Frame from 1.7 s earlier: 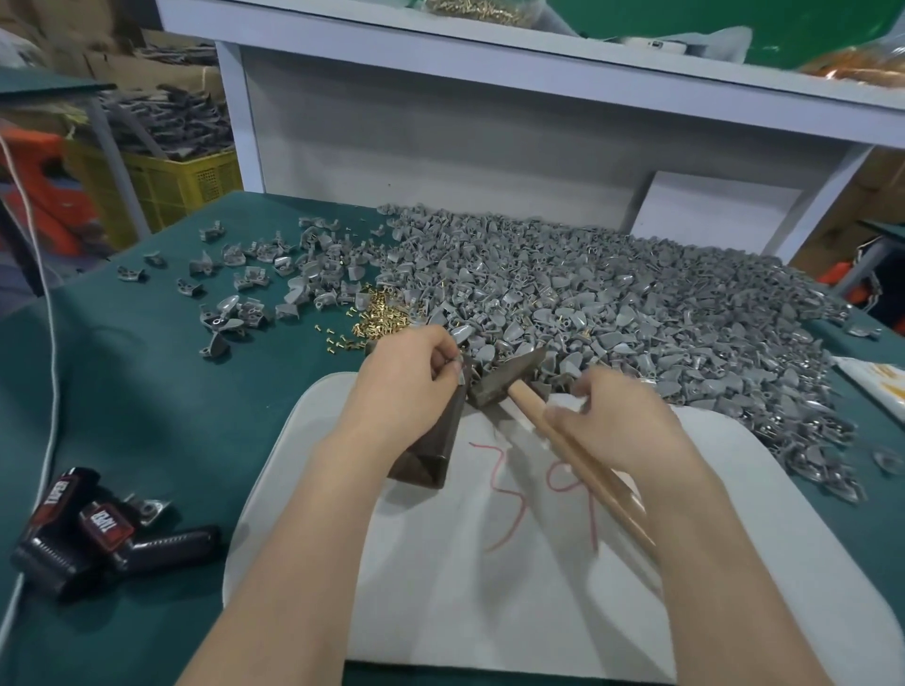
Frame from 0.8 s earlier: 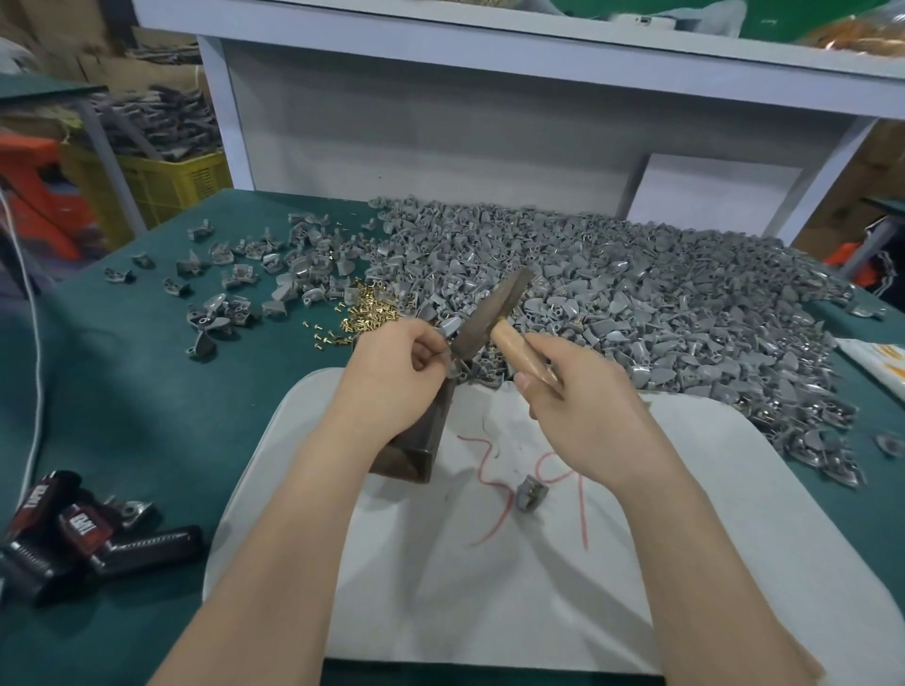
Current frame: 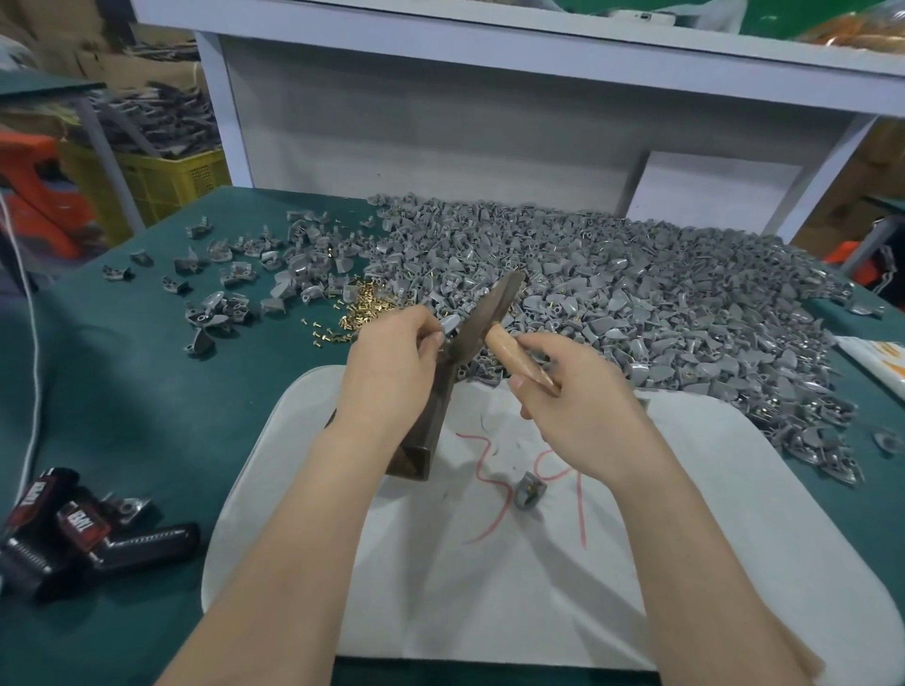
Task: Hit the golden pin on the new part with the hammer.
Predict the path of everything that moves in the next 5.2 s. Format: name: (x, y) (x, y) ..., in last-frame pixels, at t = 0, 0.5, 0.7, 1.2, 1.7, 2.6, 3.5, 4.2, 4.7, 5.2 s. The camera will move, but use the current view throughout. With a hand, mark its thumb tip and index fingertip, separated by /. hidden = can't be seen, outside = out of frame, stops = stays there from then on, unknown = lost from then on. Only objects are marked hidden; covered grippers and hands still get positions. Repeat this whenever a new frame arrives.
hammer with wooden handle: (509, 351) (517, 349) (525, 346) (528, 334) (549, 338) (496, 354) (478, 338) (512, 364) (511, 359) (514, 377)
small gray metal part: (454, 355) (456, 353) hidden hidden hidden hidden hidden (420, 351) (436, 360) (435, 359)
left hand: (431, 329)/(439, 331) (441, 344)/(449, 337) (448, 350)/(459, 346) (452, 351)/(461, 348) (451, 345)/(456, 347) (424, 355)/(438, 354) (431, 355)/(439, 357) (442, 364)/(430, 332) (426, 357)/(428, 355) (429, 358)/(424, 358)
right hand: (517, 374)/(498, 341) (524, 372)/(510, 342) (530, 369)/(517, 340) (537, 360)/(517, 329) (559, 362)/(537, 342) (503, 379)/(482, 346) (509, 365)/(473, 309) (512, 364)/(513, 361) (510, 357)/(509, 350) (511, 368)/(524, 402)

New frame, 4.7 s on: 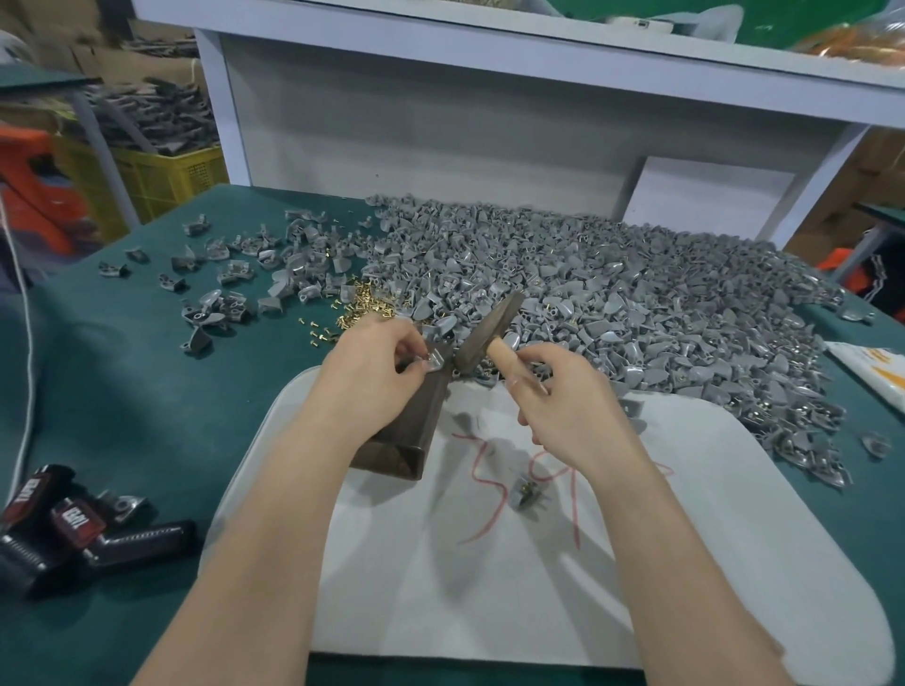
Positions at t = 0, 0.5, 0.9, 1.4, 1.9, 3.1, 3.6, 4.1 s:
hammer with wooden handle: (508, 361) (510, 378) (524, 339) (443, 293) (436, 306) stops
right hand: (507, 359)/(505, 351) (507, 370)/(519, 403) (526, 355)/(540, 356) (431, 333)/(432, 329) (444, 342)/(423, 296) (436, 344)/(433, 345) (433, 344)/(431, 333) (441, 340)/(425, 313)

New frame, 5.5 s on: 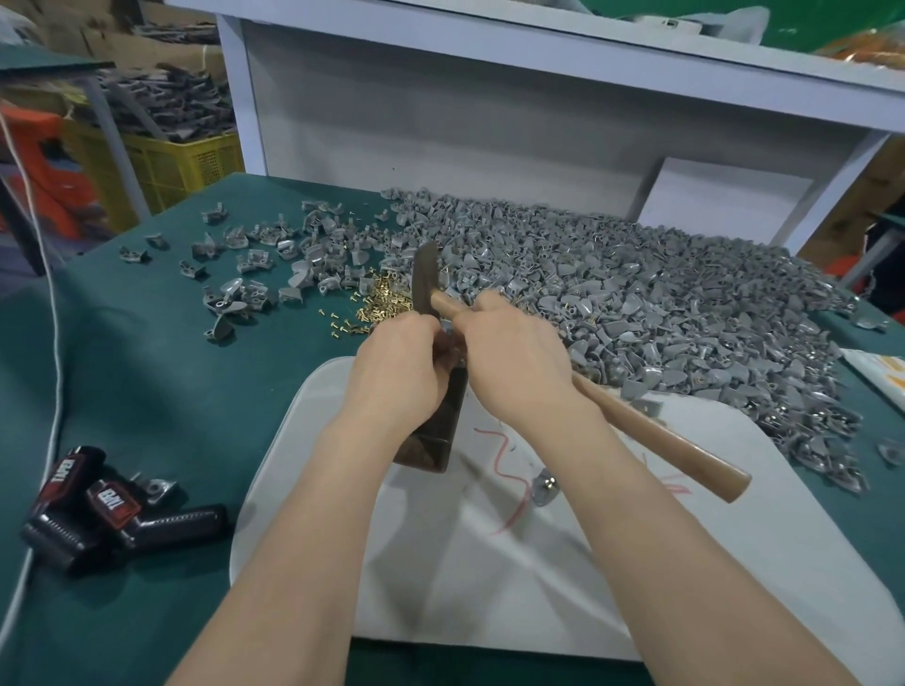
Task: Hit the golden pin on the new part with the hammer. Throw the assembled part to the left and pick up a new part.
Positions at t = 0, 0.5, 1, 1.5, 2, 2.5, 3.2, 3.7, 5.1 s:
hammer with wooden handle: (448, 306) (510, 299) (644, 470) (705, 514) (632, 465) (667, 488) (616, 448) (635, 463) (493, 349)
right hand: (475, 333)/(456, 328) (522, 330)/(489, 325) (457, 339)/(455, 337) (459, 335)/(453, 340) (459, 336)/(457, 341) (461, 339)/(455, 347) (465, 338)/(456, 336) (464, 339)/(456, 338) (495, 361)/(508, 345)

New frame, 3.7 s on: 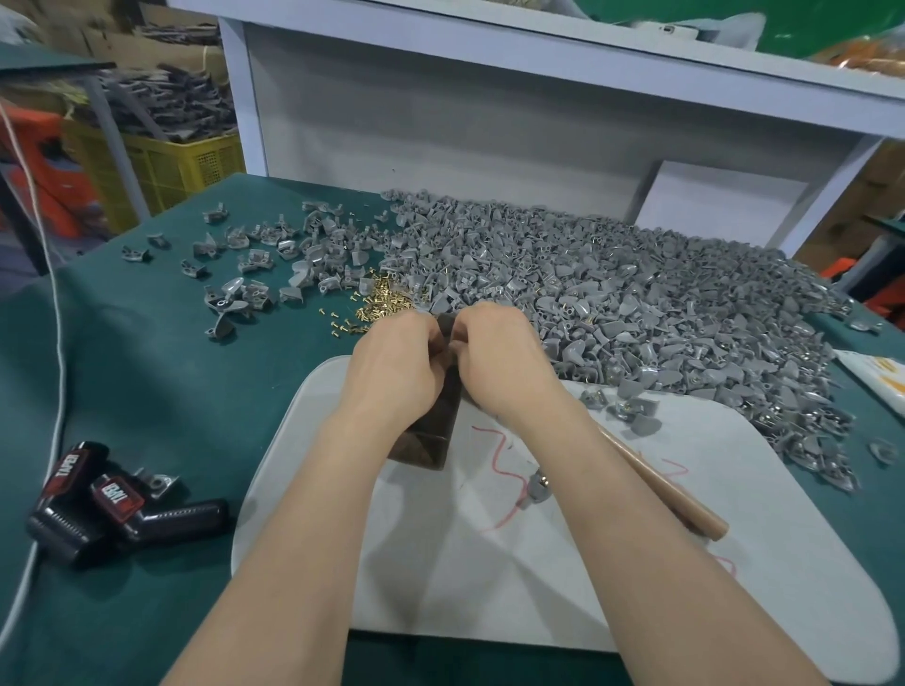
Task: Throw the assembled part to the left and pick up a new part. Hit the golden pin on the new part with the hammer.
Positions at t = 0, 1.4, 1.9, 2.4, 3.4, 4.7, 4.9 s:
hammer with wooden handle: (629, 460) (491, 348) (524, 292) (491, 284) (509, 336) (556, 414) (556, 414)
left hand: (439, 348)/(440, 350) (446, 346)/(441, 351) (436, 344)/(433, 352) (439, 344)/(434, 353) (434, 342)/(431, 350) (252, 273)/(231, 258) (341, 241)/(366, 266)
right hand: (463, 338)/(455, 337) (493, 361)/(506, 345) (525, 305)/(515, 261) (513, 312)/(481, 266) (508, 325)/(515, 320) (282, 290)/(281, 290) (356, 272)/(359, 269)

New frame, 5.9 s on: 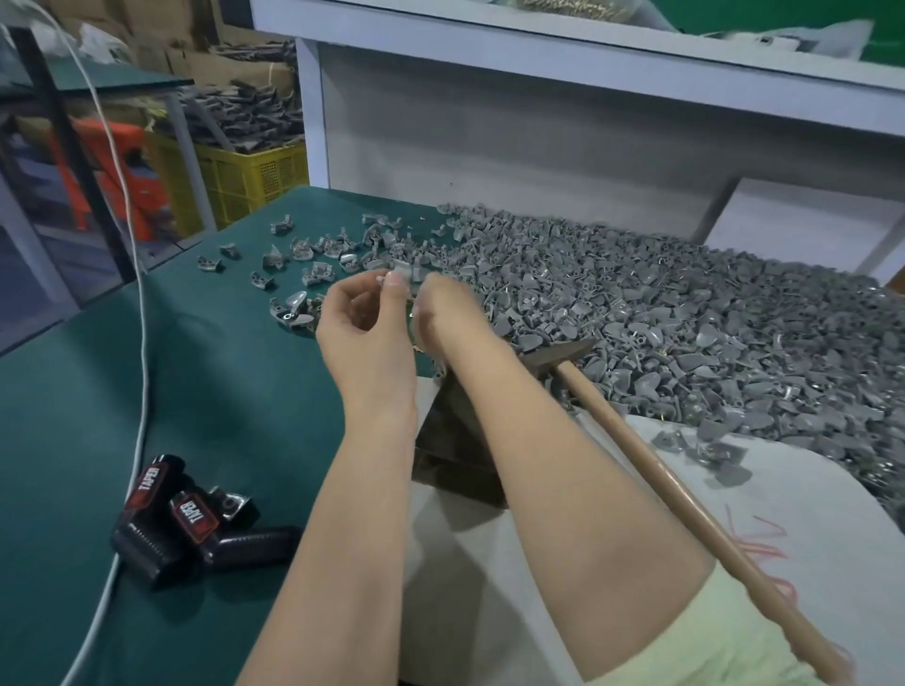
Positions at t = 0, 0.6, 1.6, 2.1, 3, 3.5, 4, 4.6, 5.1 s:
hammer with wooden handle: (651, 467) (651, 467) (651, 467) (651, 467) (651, 467) (651, 467) (589, 387) (616, 355) (598, 384)
small gray metal part: (397, 273) (513, 376) (506, 371) (516, 381) (509, 375) (510, 375) (518, 383) (515, 378) (507, 381)
left hand: (393, 271)/(390, 277) (505, 372)/(500, 371) (506, 368)/(497, 382) (501, 370)/(504, 380) (505, 370)/(504, 379) (498, 368)/(503, 378) stops
right hand: (415, 310)/(417, 308) (533, 370)/(520, 363) (520, 366)/(515, 363) (534, 363)/(512, 361) (514, 373)/(513, 378) (515, 367)/(509, 374) (588, 413)/(603, 414) (608, 369)/(596, 305) (587, 399)/(566, 338)

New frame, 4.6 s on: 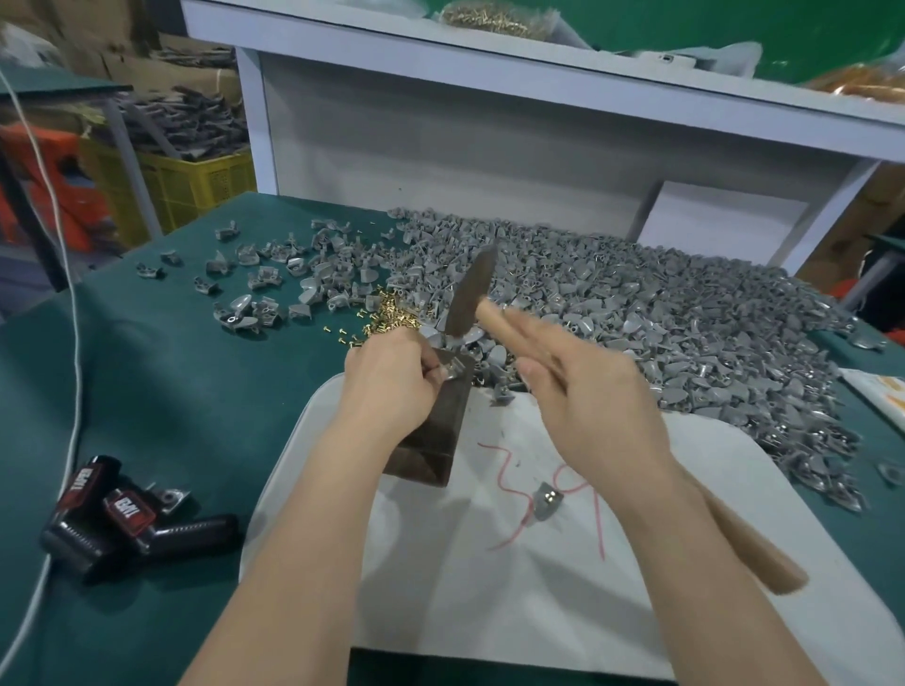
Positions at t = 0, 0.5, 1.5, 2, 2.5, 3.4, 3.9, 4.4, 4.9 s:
hammer with wooden handle: (501, 325) (489, 351) (485, 367) stops
small gray metal part: hidden hidden hidden hidden hidden hidden hidden (400, 291) (357, 284)
left hand: (439, 363)/(439, 371) (435, 362)/(436, 367) (360, 295)/(356, 274) (318, 321)/(312, 299) (344, 310)/(335, 287) (304, 321)/(294, 299) (303, 318)/(292, 298) (392, 294)/(397, 279) (353, 284)/(351, 281)
right hand: (526, 349)/(512, 292) (511, 379)/(489, 324) (504, 282)/(547, 229) (376, 327)/(379, 316) (462, 271)/(462, 256) (357, 320)/(357, 319) (357, 297)/(355, 292) (409, 284)/(401, 275) (364, 314)/(376, 325)

